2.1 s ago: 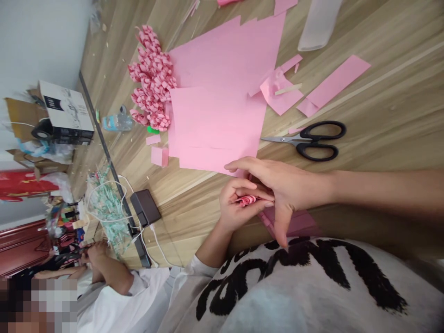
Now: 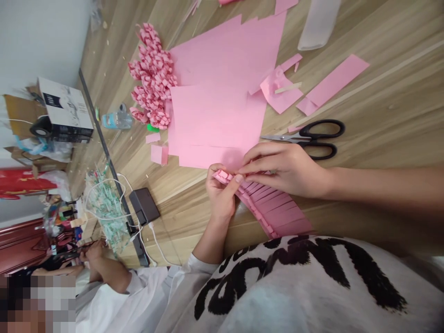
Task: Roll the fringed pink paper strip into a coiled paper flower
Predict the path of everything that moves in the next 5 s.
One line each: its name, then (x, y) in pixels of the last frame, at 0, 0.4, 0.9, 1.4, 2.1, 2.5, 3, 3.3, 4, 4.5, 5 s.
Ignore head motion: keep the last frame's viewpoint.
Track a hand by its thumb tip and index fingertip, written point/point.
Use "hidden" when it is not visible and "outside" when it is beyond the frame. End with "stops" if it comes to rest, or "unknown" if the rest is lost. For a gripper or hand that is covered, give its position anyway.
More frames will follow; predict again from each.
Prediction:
right hand: (247, 176)/(239, 177) (248, 172)/(241, 176) (248, 175)/(240, 178) (249, 172)/(244, 176) (247, 174)/(241, 175) (248, 173)/(244, 175) (248, 174)/(241, 175) (248, 173)/(243, 176) (249, 171)/(239, 174) (249, 168)/(243, 174) (250, 167)/(245, 174)

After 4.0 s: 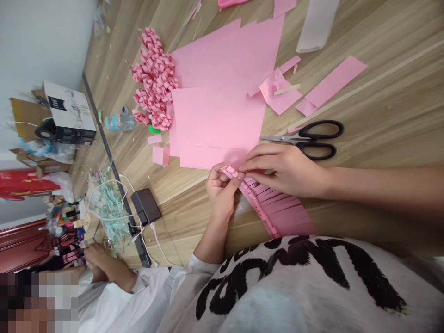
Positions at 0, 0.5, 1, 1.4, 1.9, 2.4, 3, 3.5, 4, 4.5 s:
left hand: (247, 174)/(229, 168) (243, 173)/(228, 163) (246, 173)/(226, 165) (242, 173)/(227, 163) (250, 178)/(226, 167) (242, 174)/(225, 167) (244, 174)/(228, 169) (245, 175)/(233, 171) (247, 176)/(236, 173) (251, 178)/(238, 174)
right hand: (248, 172)/(239, 174) (249, 169)/(243, 174) (250, 167)/(245, 174) (250, 169)/(245, 177) (249, 172)/(245, 178) (251, 170)/(245, 177) (246, 176)/(242, 179) (248, 173)/(247, 177) (250, 172)/(250, 175) (251, 173)/(253, 176)

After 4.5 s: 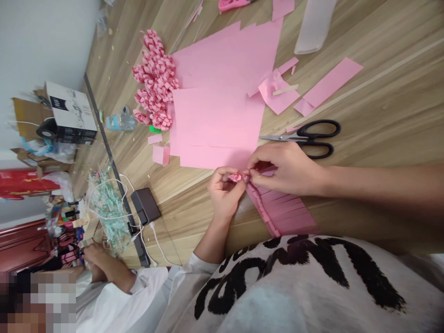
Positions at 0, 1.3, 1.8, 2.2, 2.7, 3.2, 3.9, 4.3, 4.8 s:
left hand: (250, 176)/(237, 172) (247, 176)/(234, 168) (239, 173)/(232, 168) (237, 170)/(229, 167) (242, 172)/(232, 167) (241, 172)/(231, 167) (247, 175)/(233, 168) (245, 175)/(230, 167) (243, 173)/(230, 167)
right hand: (251, 172)/(252, 175) (248, 171)/(246, 178) (247, 172)/(247, 179) (248, 171)/(244, 177) (249, 169)/(247, 174) (249, 168)/(244, 172) (242, 177)/(253, 175) (242, 181)/(251, 178) (247, 175)/(249, 178)

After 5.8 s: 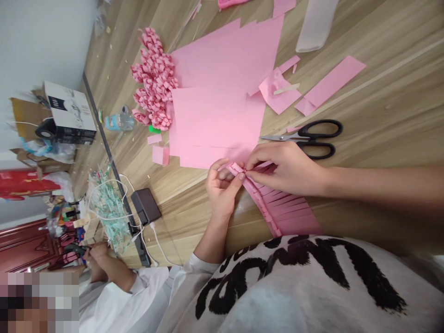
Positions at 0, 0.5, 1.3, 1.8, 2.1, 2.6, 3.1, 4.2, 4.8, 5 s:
left hand: (247, 174)/(228, 161) (247, 173)/(227, 163) (248, 174)/(229, 163) (250, 179)/(230, 162) (248, 175)/(230, 163) (244, 171)/(225, 160) (238, 167)/(219, 160) (246, 172)/(220, 161) stops
right hand: (249, 171)/(248, 175) (248, 172)/(245, 177) (249, 172)/(248, 176) (248, 173)/(253, 175) (247, 175)/(255, 176) (249, 168)/(247, 172) (255, 159)/(247, 164) (252, 163)/(249, 168) (247, 174)/(240, 178) (245, 177)/(240, 180)

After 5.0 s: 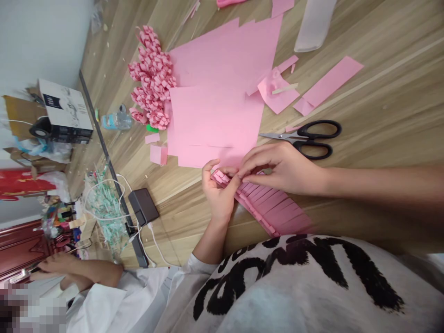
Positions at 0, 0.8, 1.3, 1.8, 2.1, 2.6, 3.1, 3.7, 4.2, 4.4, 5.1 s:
left hand: (244, 173)/(219, 162) (245, 173)/(222, 163) (243, 172)/(222, 163) (243, 172)/(223, 163) (243, 172)/(223, 163) (241, 171)/(222, 163) (243, 174)/(224, 164) (243, 173)/(225, 164) (244, 173)/(227, 167) stops

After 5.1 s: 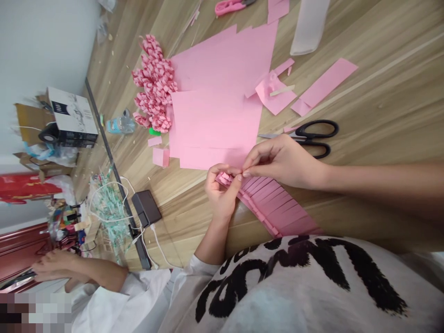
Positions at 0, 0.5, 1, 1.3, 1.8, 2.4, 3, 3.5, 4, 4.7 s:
left hand: (243, 175)/(227, 168) (241, 174)/(227, 169) (243, 176)/(231, 169) (244, 177)/(232, 169) (242, 174)/(225, 166) (240, 173)/(223, 166) (244, 176)/(228, 169) (244, 178)/(229, 170) (245, 185)/(226, 169) (258, 190)/(235, 167)
right hand: (242, 175)/(244, 175) (244, 173)/(242, 176) (244, 180)/(248, 176) (244, 182)/(248, 178) (242, 175)/(243, 176) (248, 167)/(240, 171) (242, 178)/(249, 175) (246, 182)/(253, 177) (245, 183)/(261, 175) (249, 191)/(265, 178)

